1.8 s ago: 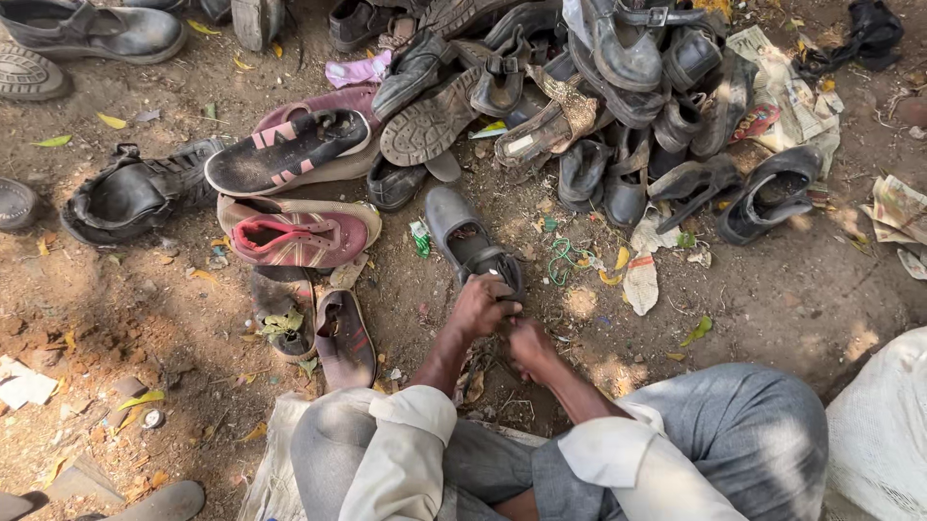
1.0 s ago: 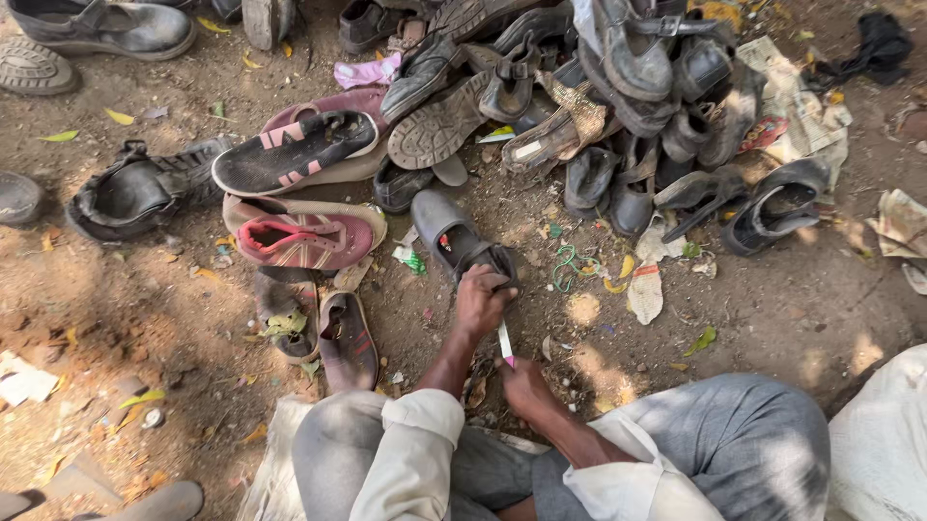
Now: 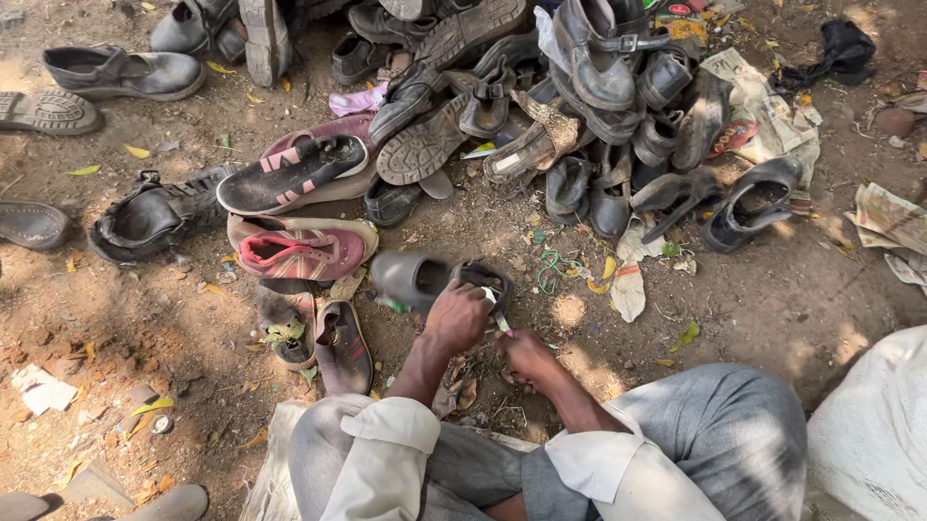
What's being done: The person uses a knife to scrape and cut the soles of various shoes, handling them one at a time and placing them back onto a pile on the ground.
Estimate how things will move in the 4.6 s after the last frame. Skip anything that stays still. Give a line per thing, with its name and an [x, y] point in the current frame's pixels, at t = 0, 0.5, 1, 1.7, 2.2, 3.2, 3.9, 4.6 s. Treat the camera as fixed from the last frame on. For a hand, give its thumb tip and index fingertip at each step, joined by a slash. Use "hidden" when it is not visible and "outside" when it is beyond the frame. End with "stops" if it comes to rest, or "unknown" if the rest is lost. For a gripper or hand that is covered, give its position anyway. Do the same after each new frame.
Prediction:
knife with pink handle: [501, 321] [515, 310] [509, 316] [499, 327] [524, 310] [477, 376] [499, 326] [494, 330]
black strap shoe: [435, 284] [440, 318] [439, 315] [446, 312] stops
left hand: [489, 322]/[480, 318] [501, 303]/[499, 298] [500, 297]/[497, 299] [503, 292]/[500, 287] [484, 285]/[477, 281] [470, 288]/[460, 264] [485, 314]/[474, 313] [485, 303]/[476, 303]
right hand: [501, 335]/[502, 357] [509, 317]/[511, 337] [505, 326]/[502, 337] [504, 334]/[498, 344] [523, 337]/[521, 343] [489, 392]/[493, 410] [501, 333]/[507, 347] [495, 341]/[498, 357]

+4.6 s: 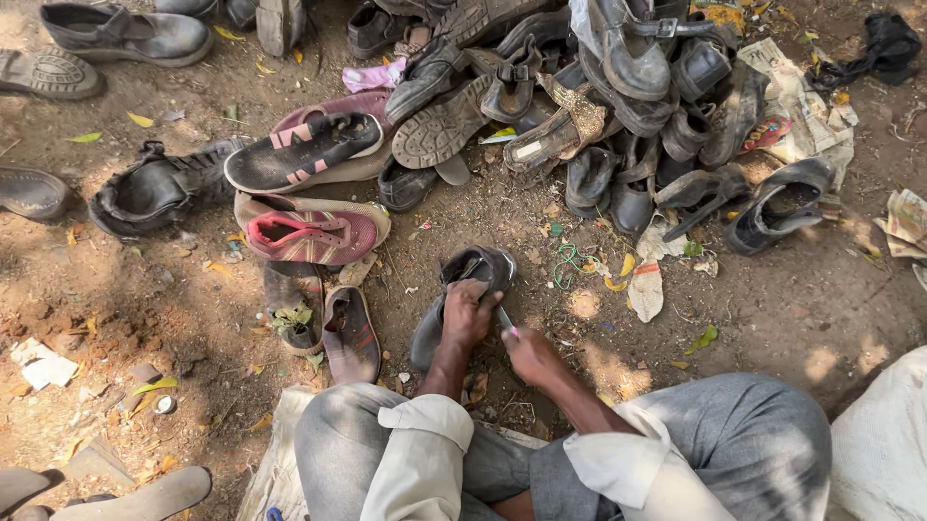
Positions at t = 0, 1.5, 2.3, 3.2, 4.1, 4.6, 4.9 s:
knife with pink handle: [505, 321] [488, 342] [493, 310] [498, 319] [503, 361] [444, 348] [507, 365]
black strap shoe: [461, 304] [458, 299] [465, 286] [469, 275] [466, 257] [452, 256] [455, 259]
left hand: [499, 294]/[490, 293] [489, 286]/[484, 282] [485, 313]/[477, 315] [488, 297]/[482, 295] [488, 262]/[481, 279] [468, 242]/[476, 257] [481, 253]/[479, 260]
right hand: [506, 333]/[508, 349] [486, 347]/[482, 354] [502, 321]/[502, 334] [501, 323]/[504, 345] [500, 364]/[498, 384] [459, 408]/[463, 421] [533, 389]/[537, 394]

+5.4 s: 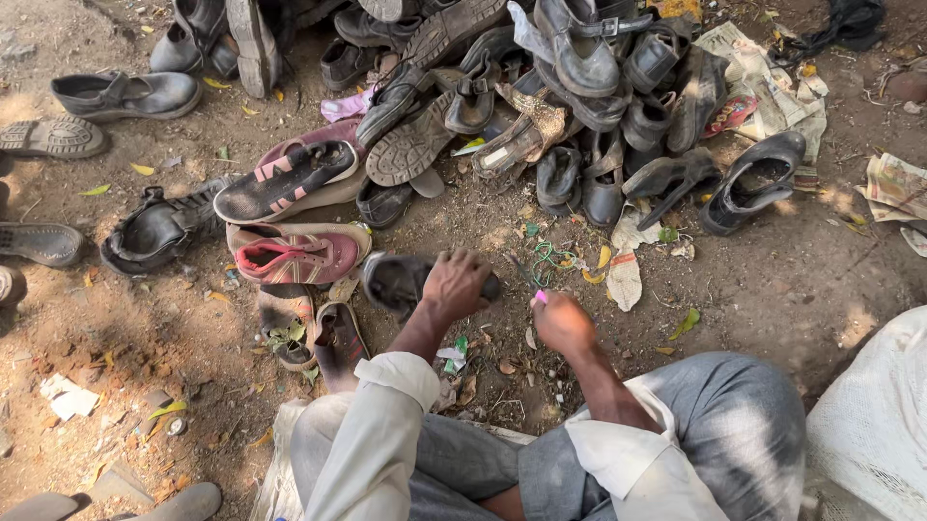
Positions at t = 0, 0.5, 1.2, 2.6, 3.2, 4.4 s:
knife with pink handle: [533, 289] [507, 283] [501, 286] [482, 303] [481, 363] [497, 319]
black strap shoe: [426, 282] [423, 302] [416, 300] [453, 293] [433, 304] hidden
left hand: [487, 311]/[489, 267] [473, 272]/[466, 265] [469, 262]/[463, 259] [485, 265]/[450, 237] [473, 264]/[448, 247] [168, 467]/[130, 474]
right hand: [540, 304]/[545, 312] [517, 300]/[519, 311] [504, 302]/[506, 315] [483, 311]/[489, 332] [492, 367]/[512, 382] [513, 340]/[521, 343]

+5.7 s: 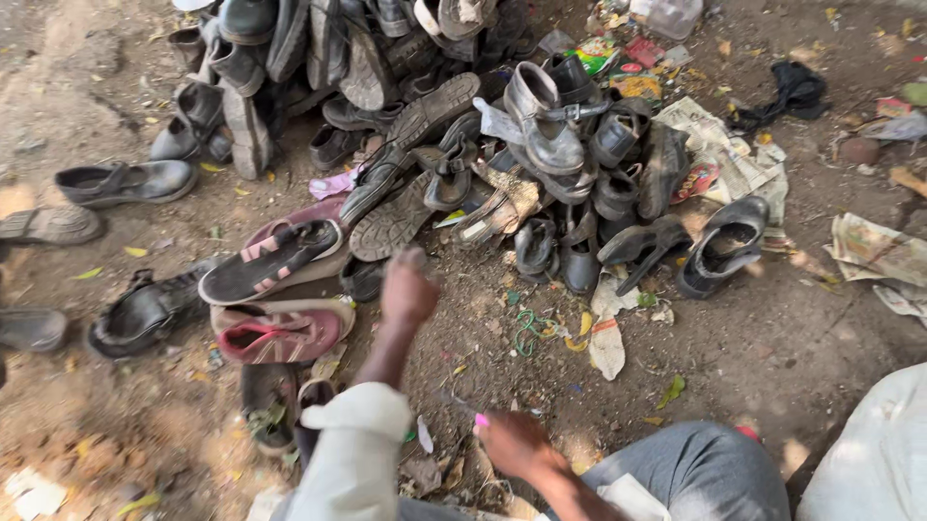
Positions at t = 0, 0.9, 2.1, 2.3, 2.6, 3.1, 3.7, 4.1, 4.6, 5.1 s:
knife with pink handle: [469, 412] [477, 394] [520, 349] [506, 353] [477, 374] [480, 376] [464, 363] stops
worn brown sandal sole: [500, 205] [396, 333] [450, 372] [445, 371] [444, 369] [443, 373] [442, 369] stops
left hand: [442, 278]/[424, 260] [401, 364]/[395, 370] [474, 366]/[453, 345] [445, 347]/[441, 368] [429, 347]/[433, 367] [449, 368]/[443, 355] [440, 363]/[437, 373] stops
right hand: [482, 429]/[492, 438] [490, 412]/[494, 417] [512, 373]/[509, 387] [503, 379]/[501, 395] [482, 397]/[481, 412] [482, 389]/[488, 392] [465, 370]/[472, 375] [468, 389]/[470, 391] [464, 370]/[468, 371] [465, 382]/[468, 384]

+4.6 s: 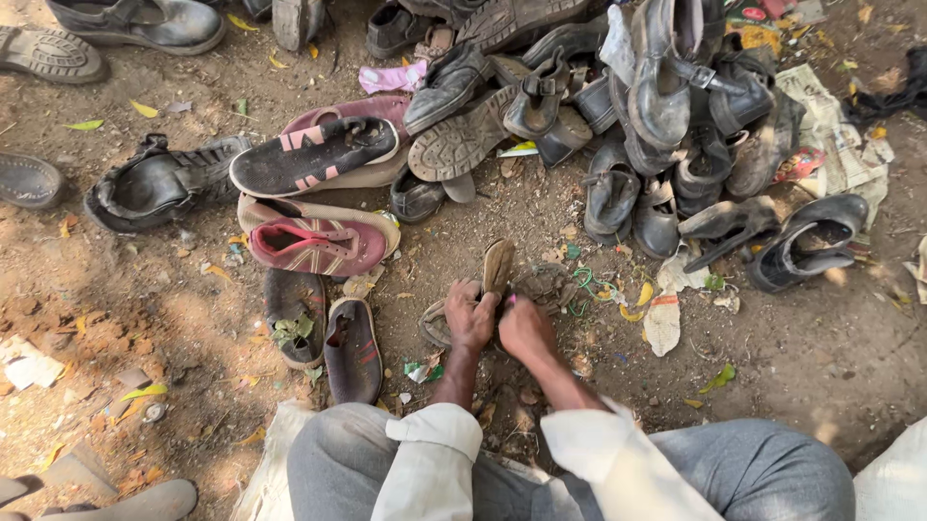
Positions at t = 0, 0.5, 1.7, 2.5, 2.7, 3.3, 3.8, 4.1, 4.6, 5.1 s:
knife with pink handle: [511, 297] [506, 295] [507, 318] [555, 310] [598, 325] [577, 342] [604, 313] [589, 305] [538, 317] [570, 292]
worn brown sandal sole: [495, 301] [497, 301] [511, 319] [506, 357] [506, 357] [506, 357] [511, 326] [50, 48] hidden hidden
tan insole: [495, 272] [487, 270] [458, 277] [355, 314] [308, 342] hidden hidden hidden hidden hidden
dusty gray lace-up shoe: [448, 87] [448, 87] [448, 87] [448, 87] [448, 87] [448, 87] [448, 87] [448, 87] [446, 84] [498, 225]
left hand: [490, 294]/[478, 301] [488, 296]/[478, 304] [460, 288]/[457, 272] [336, 308]/[344, 299] [279, 345]/[296, 333] [358, 395]/[364, 367] [508, 309]/[507, 302] [74, 117]/[38, 122] [453, 165]/[408, 126] [504, 297]/[506, 276]
right hand: [511, 308]/[512, 309] [509, 320]/[509, 322] [509, 340]/[509, 343] [572, 341]/[575, 344] [612, 352]/[617, 345] [597, 370]/[603, 375] [616, 341]/[615, 340] [602, 334]/[596, 339] [551, 342]/[555, 342] [574, 320]/[573, 318]

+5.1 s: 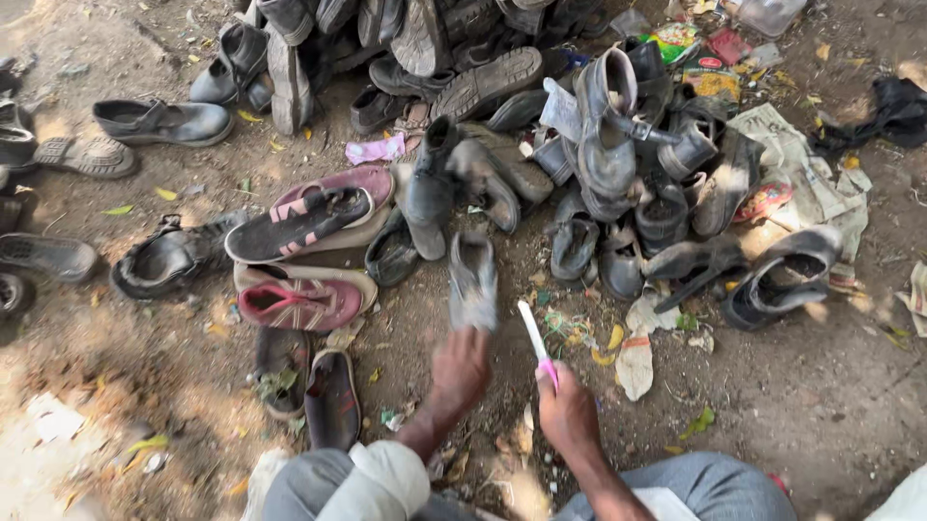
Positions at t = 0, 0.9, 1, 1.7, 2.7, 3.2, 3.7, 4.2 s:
knife with pink handle: [537, 344] [524, 352] [518, 363] [494, 377] [511, 370] [521, 400] [526, 410] [525, 408]
dusty gray lace-up shoe: [472, 282] [499, 353] [501, 350] [507, 352] [511, 340] [515, 344] stops
left hand: [478, 352]/[479, 332] [455, 378]/[472, 353] [456, 378]/[459, 358] [482, 389]/[485, 387] [503, 378]/[498, 373] [495, 377]/[498, 376] [496, 384]/[499, 380] [499, 377]/[503, 371]
right hand: [541, 373]/[542, 370] [536, 377]/[537, 384] [534, 388]/[537, 394] [523, 404]/[525, 399] [529, 406]/[527, 404] [535, 436]/[537, 425] [536, 442]/[535, 441] [528, 437]/[533, 447]

